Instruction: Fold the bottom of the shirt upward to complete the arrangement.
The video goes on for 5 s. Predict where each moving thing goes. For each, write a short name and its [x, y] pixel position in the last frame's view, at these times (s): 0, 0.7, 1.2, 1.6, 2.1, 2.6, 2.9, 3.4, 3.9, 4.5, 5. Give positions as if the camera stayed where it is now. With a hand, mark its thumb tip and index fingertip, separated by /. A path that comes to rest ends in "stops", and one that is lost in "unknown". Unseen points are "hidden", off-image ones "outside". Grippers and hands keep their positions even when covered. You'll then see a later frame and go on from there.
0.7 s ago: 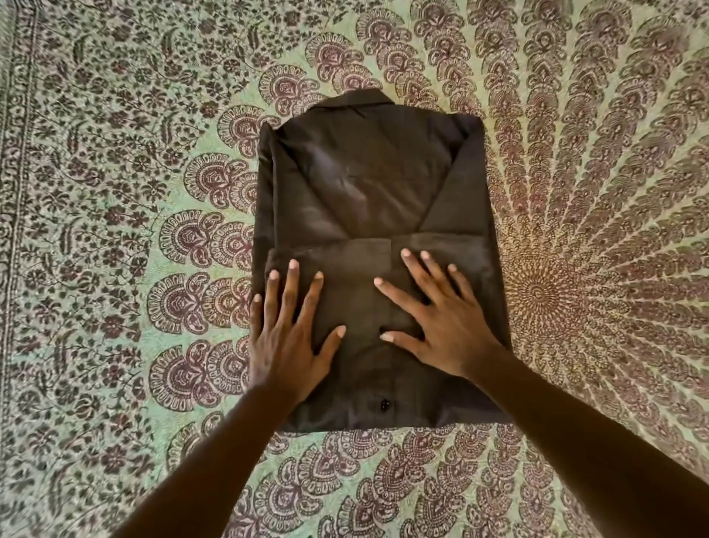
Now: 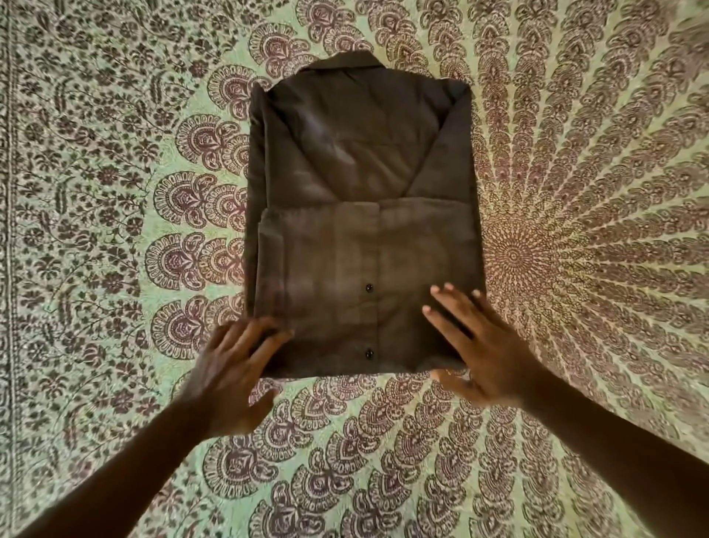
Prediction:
dark brown button-up shirt: [364, 220] [363, 161] [357, 133] [353, 132] [354, 136] [364, 134] [363, 117] [332, 113] [122, 208] outside outside
left hand: [275, 392]/[284, 331] [221, 200]/[237, 183] [231, 68]/[246, 51] [279, 75]/[263, 57] [327, 140]/[282, 94] [282, 160]/[240, 170] [292, 140]/[292, 144] [254, 178]/[273, 178] [81, 266]/[88, 266] outside outside
right hand: [432, 364]/[430, 304] [485, 185]/[487, 174] [447, 38]/[453, 40] [439, 45]/[452, 22] [376, 125]/[406, 79] [335, 112]/[335, 101] [256, 84]/[284, 112] [259, 106]/[290, 92] [7, 169]/outside [50, 483]/[58, 443] outside/[118, 506]

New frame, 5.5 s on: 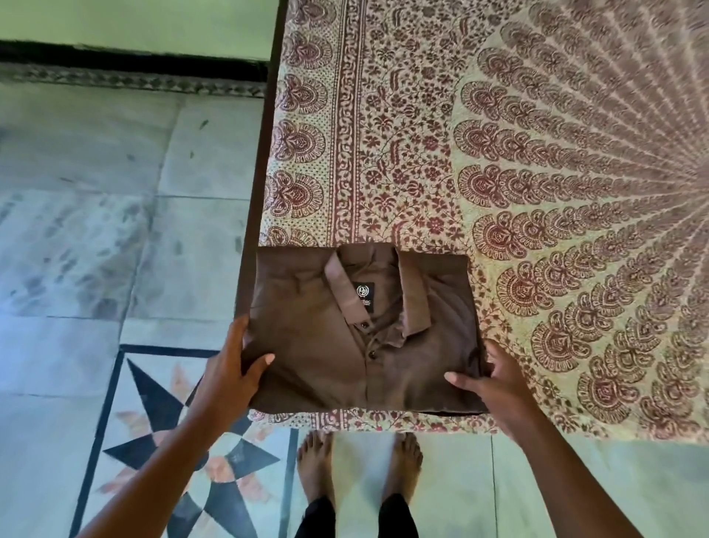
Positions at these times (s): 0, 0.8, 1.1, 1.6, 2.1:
dark brown button-up shirt: [363, 333] [366, 326] [367, 320] stops
left hand: [273, 355]/[251, 318] [290, 274]/[289, 269] [291, 260]/[291, 256] [325, 315]/[307, 274] [331, 344]/[307, 300]
right hand: [446, 378]/[465, 341] [446, 273]/[453, 271] [438, 263]/[446, 265] [404, 320]/[436, 288] [386, 351]/[430, 308]

